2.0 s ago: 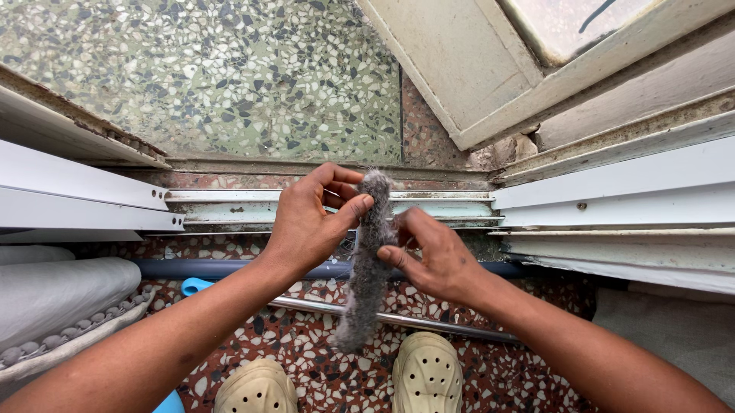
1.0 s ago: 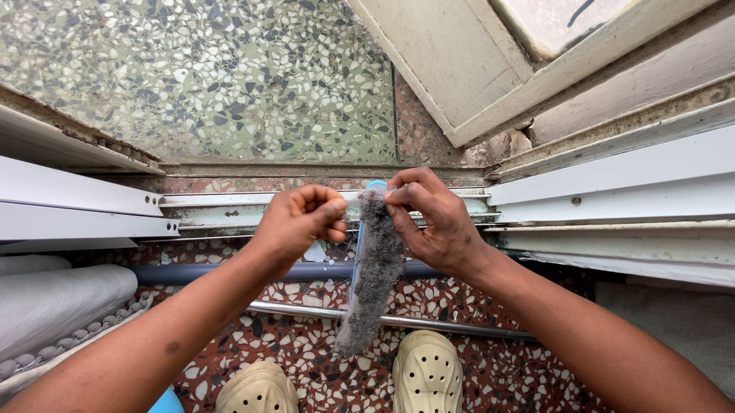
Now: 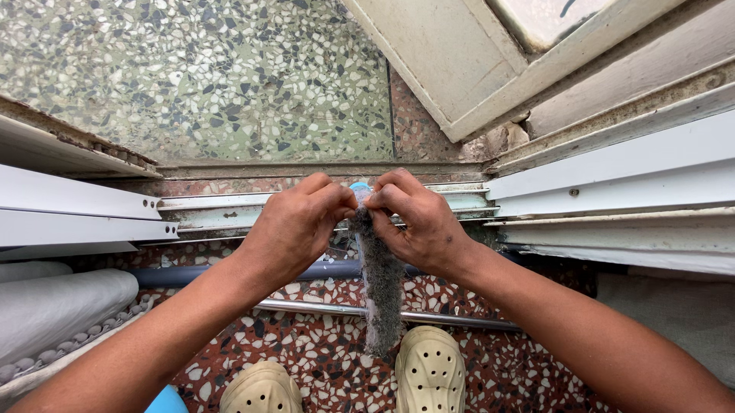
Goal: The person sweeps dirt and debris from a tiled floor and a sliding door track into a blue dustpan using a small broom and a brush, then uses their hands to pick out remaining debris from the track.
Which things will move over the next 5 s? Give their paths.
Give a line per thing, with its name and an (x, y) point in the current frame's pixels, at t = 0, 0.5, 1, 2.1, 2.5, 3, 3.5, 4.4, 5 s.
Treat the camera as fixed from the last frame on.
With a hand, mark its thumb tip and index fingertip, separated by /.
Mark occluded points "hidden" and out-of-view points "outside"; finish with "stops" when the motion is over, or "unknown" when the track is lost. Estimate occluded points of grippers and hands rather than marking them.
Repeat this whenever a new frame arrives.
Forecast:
blue broom head with grey bristles: (379, 268) (373, 266) (370, 266) (376, 259) (375, 259) (379, 259) (374, 256) (371, 249) (382, 241)
left hand: (345, 214)/(350, 205) (332, 221)/(320, 211) (336, 226)/(333, 225) (363, 264)/(358, 266) (358, 280)/(349, 271) (361, 295)/(358, 298) (367, 287)/(361, 283) (336, 250)/(335, 256) (333, 282)/(332, 288)
right hand: (372, 214)/(370, 204) (375, 208)/(373, 195) (367, 210)/(365, 199) (401, 253)/(408, 251) (400, 248)/(408, 247) (409, 248)/(414, 243) (400, 242)/(392, 234) (409, 234)/(415, 227) (412, 221)/(400, 218)

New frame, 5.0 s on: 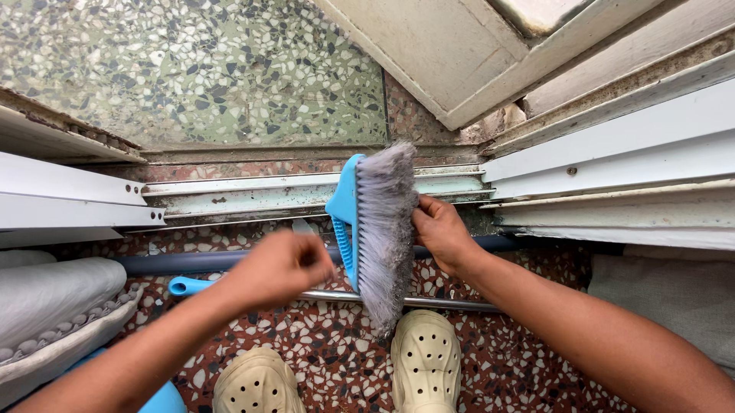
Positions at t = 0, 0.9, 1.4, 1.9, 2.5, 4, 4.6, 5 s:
blue broom head with grey bristles: (374, 229) (315, 140) (283, 115) (281, 97) (266, 107) (292, 116) (259, 106) (296, 129)
left hand: (327, 270)/(325, 276) (316, 202)/(320, 205) (292, 172)/(292, 173) (278, 136)/(277, 148) (262, 148)/(268, 152) (259, 146)/(275, 147) (224, 129)/(238, 132) (252, 149)/(268, 151)
right hand: (405, 209)/(393, 206) (403, 164)/(387, 190) (343, 223)/(366, 249) (349, 241)/(364, 259) (318, 222)/(324, 232) (317, 177)/(332, 199) (333, 202)/(346, 221) (340, 136)/(350, 158)

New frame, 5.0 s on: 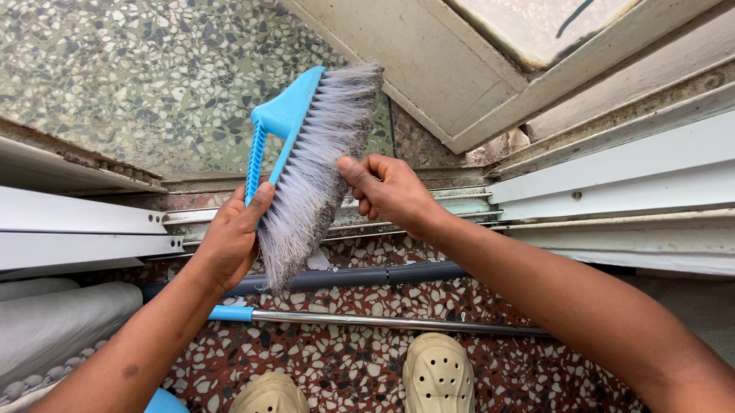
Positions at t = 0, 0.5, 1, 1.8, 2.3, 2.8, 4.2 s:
blue broom head with grey bristles: (305, 163) (266, 155) (285, 174) (229, 141) (273, 165) (277, 194) (291, 161)
left hand: (265, 185)/(280, 185) (223, 175)/(252, 177) (237, 187)/(272, 191) (183, 158)/(217, 163) (229, 183)/(257, 193) (241, 144)/(289, 169) (244, 106)/(302, 125)
right hand: (347, 169)/(357, 188) (339, 214)/(348, 228) (321, 199)/(326, 201) (336, 209)/(344, 231) (300, 162)/(306, 189) (301, 201)/(325, 218) (323, 72)/(322, 87)

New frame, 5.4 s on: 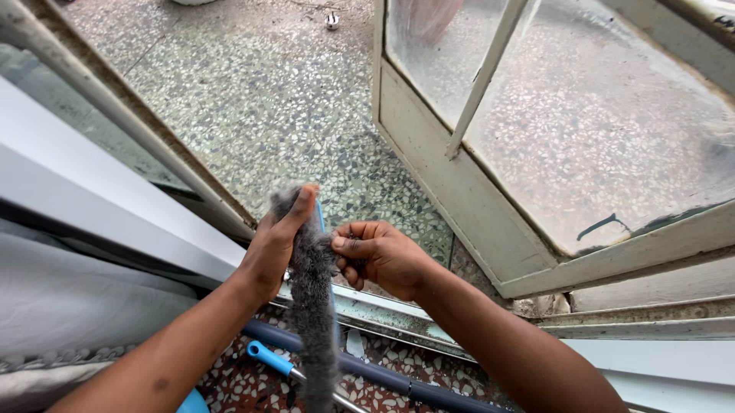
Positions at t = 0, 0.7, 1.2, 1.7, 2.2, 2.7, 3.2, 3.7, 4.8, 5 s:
blue broom head with grey bristles: (311, 296) (296, 313) (322, 317) (319, 256) (251, 286) (313, 271) (325, 311) (351, 336) (318, 278) (321, 271)
left hand: (299, 196)/(311, 198) (274, 198)/(287, 197) (287, 195)/(309, 192) (271, 207)/(290, 221) (188, 260)/(225, 236) (219, 200)/(260, 199) (281, 281)/(271, 253) (285, 279)/(269, 252) (274, 283)/(265, 266) (273, 281)/(264, 263)
right hand: (336, 241)/(336, 249) (311, 235)/(320, 230) (325, 233)/(327, 230) (388, 277)/(396, 295) (356, 374)/(360, 350) (364, 288)/(362, 277) (369, 332)/(361, 300) (380, 330)/(365, 324) (331, 293)/(337, 262) (333, 284)/(332, 251)

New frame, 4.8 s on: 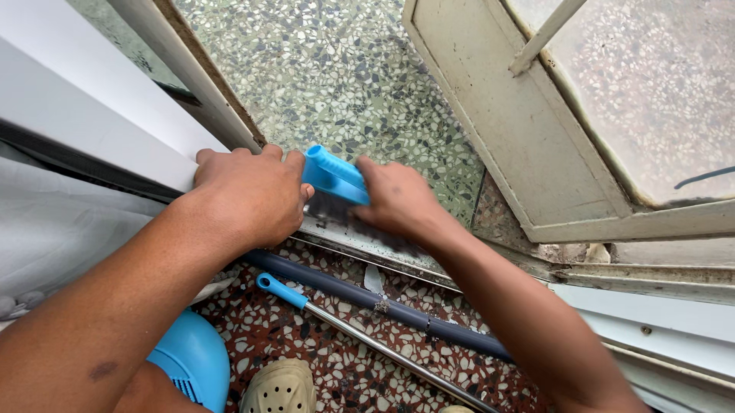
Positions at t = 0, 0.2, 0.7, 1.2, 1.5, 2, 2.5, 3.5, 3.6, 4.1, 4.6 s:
blue broom head with grey bristles: (342, 193) (339, 187) (341, 187) (351, 195) (451, 197) (435, 219) (416, 215) (445, 224) (451, 224) (464, 215) (442, 142)
left hand: (303, 191)/(289, 171) (302, 188)/(287, 167) (304, 187)/(289, 167) (304, 187)/(291, 168) (308, 191)/(295, 169) (327, 202)/(309, 183) (344, 207)/(322, 187) (360, 218)/(332, 193) (360, 218)/(332, 192) (339, 177)/(317, 168) (325, 162)/(307, 150)
right hand: (357, 210)/(364, 177) (353, 203)/(352, 167) (355, 201)/(351, 167) (366, 203)/(356, 174) (451, 200)/(429, 169) (463, 235)/(443, 194) (448, 234)/(446, 200) (482, 249)/(481, 220) (489, 254)/(487, 227) (499, 246)/(503, 222) (458, 175)/(466, 155)

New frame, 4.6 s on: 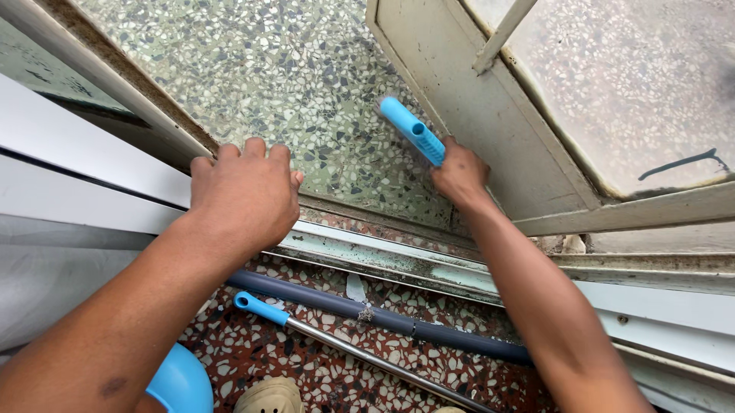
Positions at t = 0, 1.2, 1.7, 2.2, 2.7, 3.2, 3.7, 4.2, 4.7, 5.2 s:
blue broom head with grey bristles: (416, 138) (404, 182) (394, 208) (382, 245) (333, 242) (413, 243) (330, 258) (322, 242) (376, 233) (392, 251)
left hand: (293, 174)/(274, 162) (372, 161)/(358, 132) (437, 175)/(402, 140) (408, 195)/(374, 166) (411, 194)/(379, 167) (388, 208)/(361, 188) (378, 198)/(350, 175) (372, 192)/(343, 169) (370, 193)/(343, 169) (372, 209)/(345, 187)
right hand: (435, 170)/(441, 148) (429, 220)/(434, 194) (393, 219)/(394, 198) (419, 267)/(404, 240) (344, 253)/(342, 230) (449, 264)/(431, 243) (369, 272)/(350, 253) (335, 255)/(340, 233) (395, 243)/(386, 224) (421, 268)/(402, 228)

